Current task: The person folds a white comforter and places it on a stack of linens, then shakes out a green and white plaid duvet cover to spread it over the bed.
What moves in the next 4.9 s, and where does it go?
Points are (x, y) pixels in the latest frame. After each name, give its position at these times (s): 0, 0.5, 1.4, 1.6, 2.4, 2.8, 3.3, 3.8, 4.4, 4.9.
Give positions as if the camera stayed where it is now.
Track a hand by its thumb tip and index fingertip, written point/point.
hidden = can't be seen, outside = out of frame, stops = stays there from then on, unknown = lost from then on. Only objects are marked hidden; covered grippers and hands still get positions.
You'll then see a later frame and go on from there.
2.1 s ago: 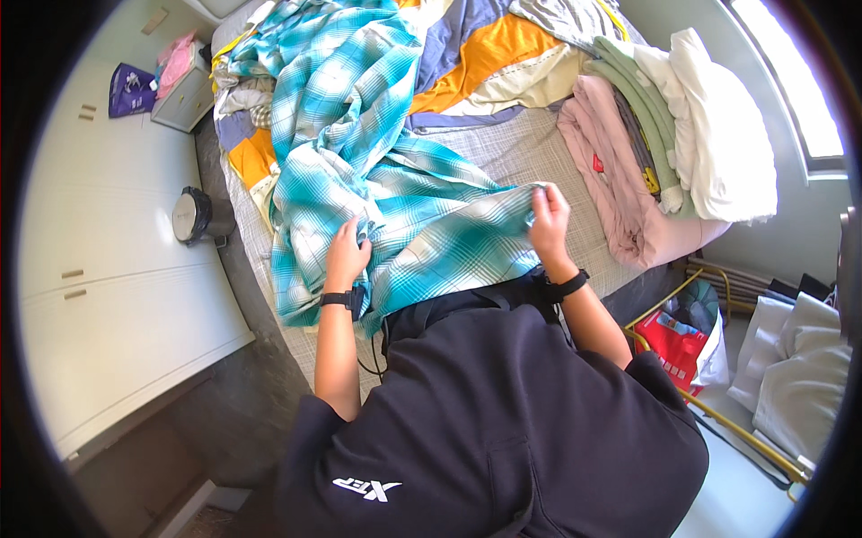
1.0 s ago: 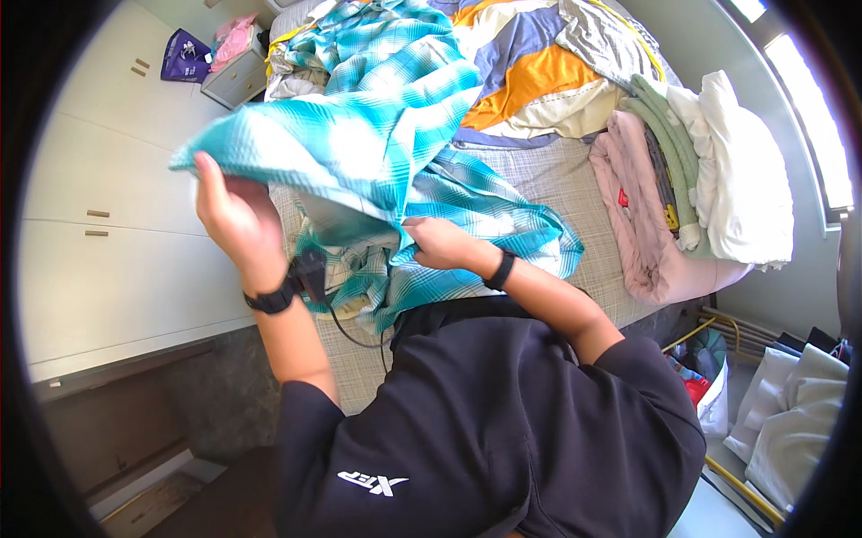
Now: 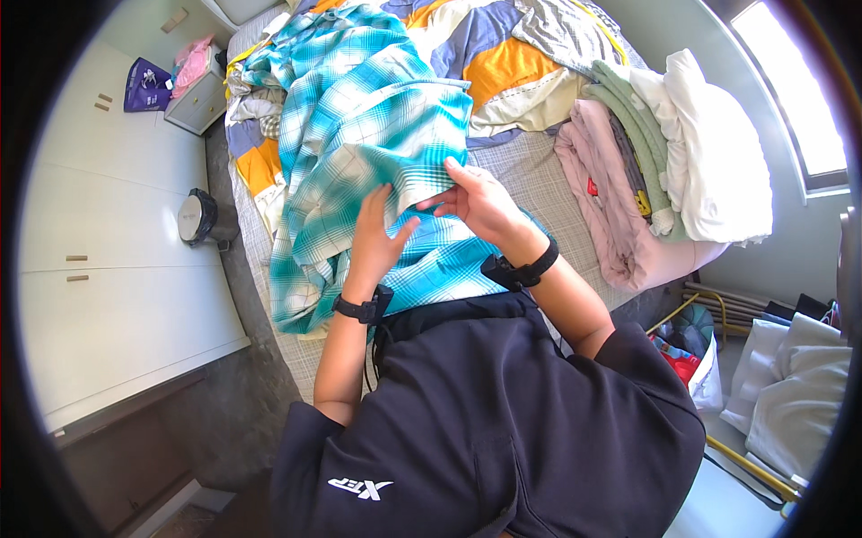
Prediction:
green and white plaid duvet cover: (370, 155) (396, 175) (372, 184) (347, 174) (385, 179) (383, 163) (406, 179) (404, 170) (350, 175) (359, 208)
left hand: (413, 221)/(394, 186) (325, 131)/(324, 142) unknown
right hand: (455, 156)/(430, 170) (442, 93)/(435, 112) (517, 159)/(518, 157) (602, 44)/(601, 43) (518, 167)/(521, 166) (414, 210)/(419, 194) (576, 263)/(578, 262) (558, 104)/(563, 102) (522, 72)/(526, 55) (521, 122)/(514, 108)

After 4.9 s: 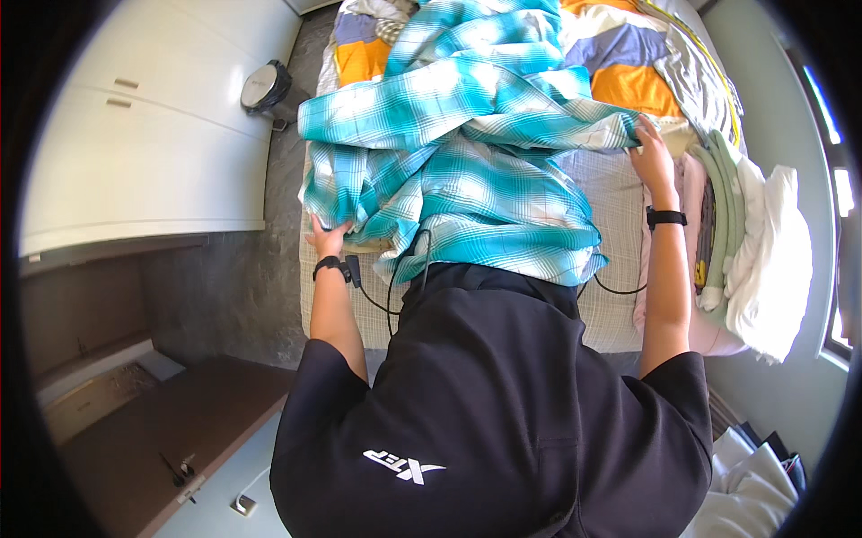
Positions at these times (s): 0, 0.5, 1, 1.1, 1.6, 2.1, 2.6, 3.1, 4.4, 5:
green and white plaid duvet cover: (458, 141) (453, 117) (416, 91) (417, 103) (448, 123) (494, 120) (494, 131) (490, 119) (490, 129) (455, 135)
left hand: (352, 216)/(321, 202) (258, 153)/(257, 156) (83, 122)/(79, 127) (54, 193)/(53, 202) (279, 270)/(276, 271) (508, 226)/(521, 207) (386, 205)/(379, 192) (545, 223)/(564, 210) (544, 228)/(537, 223) (552, 278)/(550, 267)

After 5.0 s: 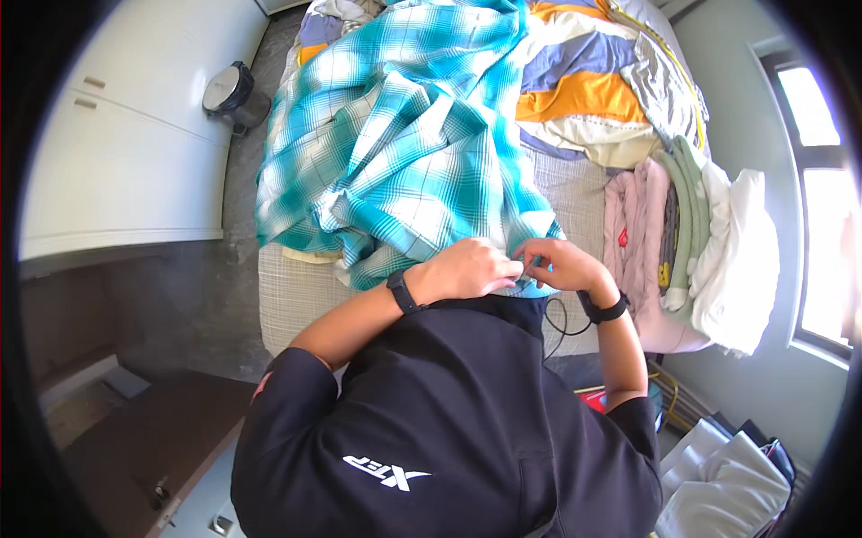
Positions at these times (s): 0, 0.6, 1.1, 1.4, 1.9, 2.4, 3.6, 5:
green and white plaid duvet cover: (411, 141) (423, 145) (452, 152) (447, 161) (472, 143) (493, 138) (470, 143) (503, 150)
left hand: (512, 286)/(510, 274) (467, 264)/(456, 243) (546, 265)/(543, 262) (553, 313)/(543, 302) (530, 251)/(526, 277) (501, 223)/(485, 223) (519, 226)/(513, 203) (423, 222)/(426, 214)
right hand: (537, 272)/(533, 270) (680, 271)/(683, 262) (581, 285)/(577, 283) (601, 301)/(603, 293) (540, 310)/(541, 299) (541, 318)/(541, 312) (694, 221)/(700, 182) (825, 307)/(827, 302)

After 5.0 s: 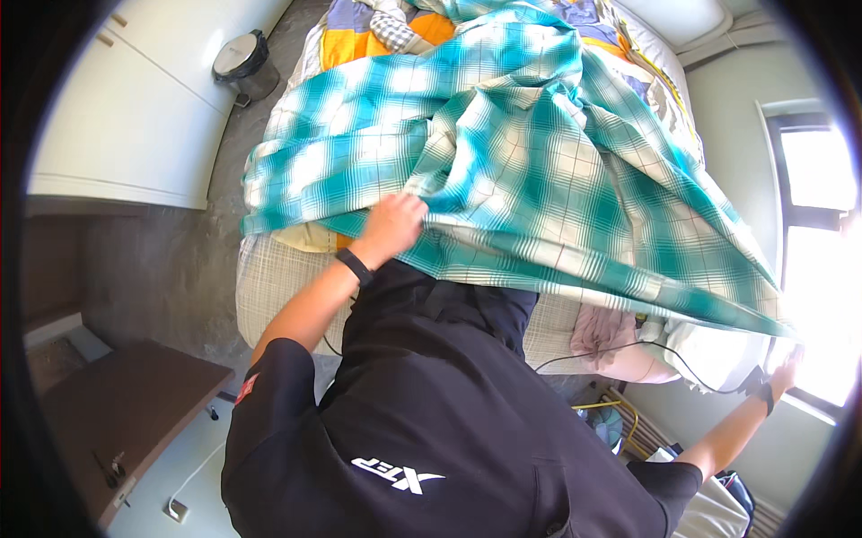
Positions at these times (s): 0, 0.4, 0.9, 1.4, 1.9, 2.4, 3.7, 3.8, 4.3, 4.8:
green and white plaid duvet cover: (505, 168) (497, 149) (498, 152) (487, 151) (517, 151) (494, 129) (472, 144) (474, 142) (549, 175) (516, 149)
left hand: (417, 227)/(422, 219) (452, 214)/(463, 166) (520, 193)/(521, 189) (536, 243)/(538, 228) (328, 92)/(349, 75) (126, 44)/(127, 35) unknown
right hand: (795, 350)/(797, 346) (787, 339)/(788, 333) (703, 282)/(699, 274) (557, 232)/(554, 210) (576, 198)/(581, 191) (654, 198)/(653, 202) unknown

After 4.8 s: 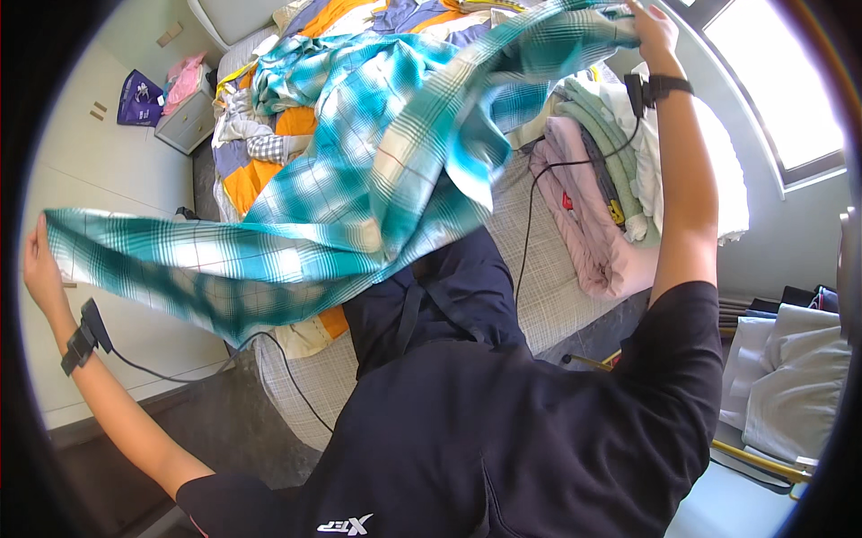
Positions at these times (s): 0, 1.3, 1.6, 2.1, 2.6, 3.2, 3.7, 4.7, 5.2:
green and white plaid duvet cover: (370, 182) (427, 177) (429, 175) (420, 165) (407, 170) (416, 210) (408, 203) (453, 210) (465, 174)
left hand: (48, 216)/(48, 220) (324, 252)/(321, 258) (298, 247)/(299, 254) (278, 253)/(279, 263) (393, 296)/(377, 302) (466, 293)/(464, 300) (442, 251)/(434, 250) (351, 189)/(350, 179) outside
right hand: (630, 8)/(634, 10) (665, 248)/(667, 241) (586, 255)/(591, 245) (643, 252)/(635, 248) (525, 231)/(516, 231) (459, 308)/(455, 272) (481, 318)/(467, 302) (688, 359)/(683, 349) (698, 301)/(699, 277)

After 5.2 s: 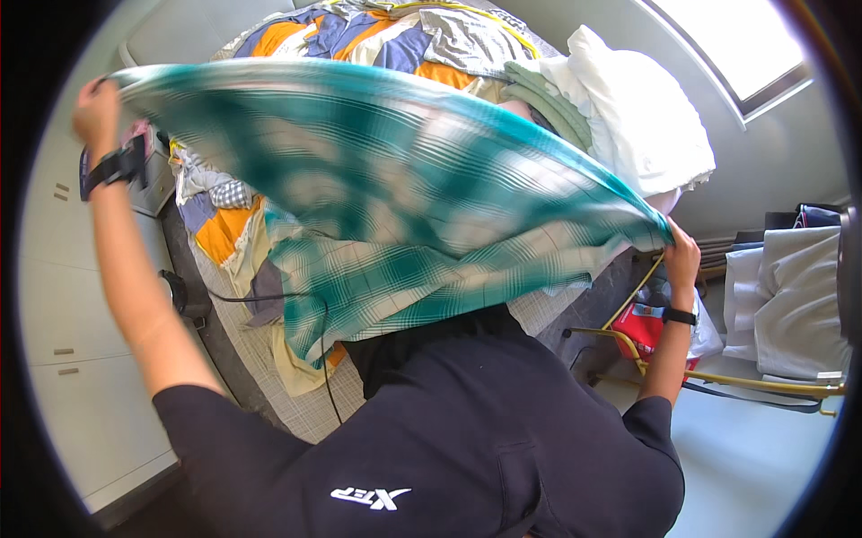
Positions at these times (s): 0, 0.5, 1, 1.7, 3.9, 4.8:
green and white plaid duvet cover: (411, 188) (381, 204) (380, 213) (372, 226) (300, 86) (322, 128)
left hand: (114, 81)/(110, 79) (199, 362)/(194, 363) (215, 348)/(210, 339) (149, 397)/(157, 396) (265, 322)/(267, 330) (266, 180)/(263, 186)
right hand: (675, 244)/(669, 221) (594, 220)/(591, 205) (581, 194)/(583, 189) (575, 240)/(572, 242) (468, 150)/(464, 144) (400, 115)/(407, 116)

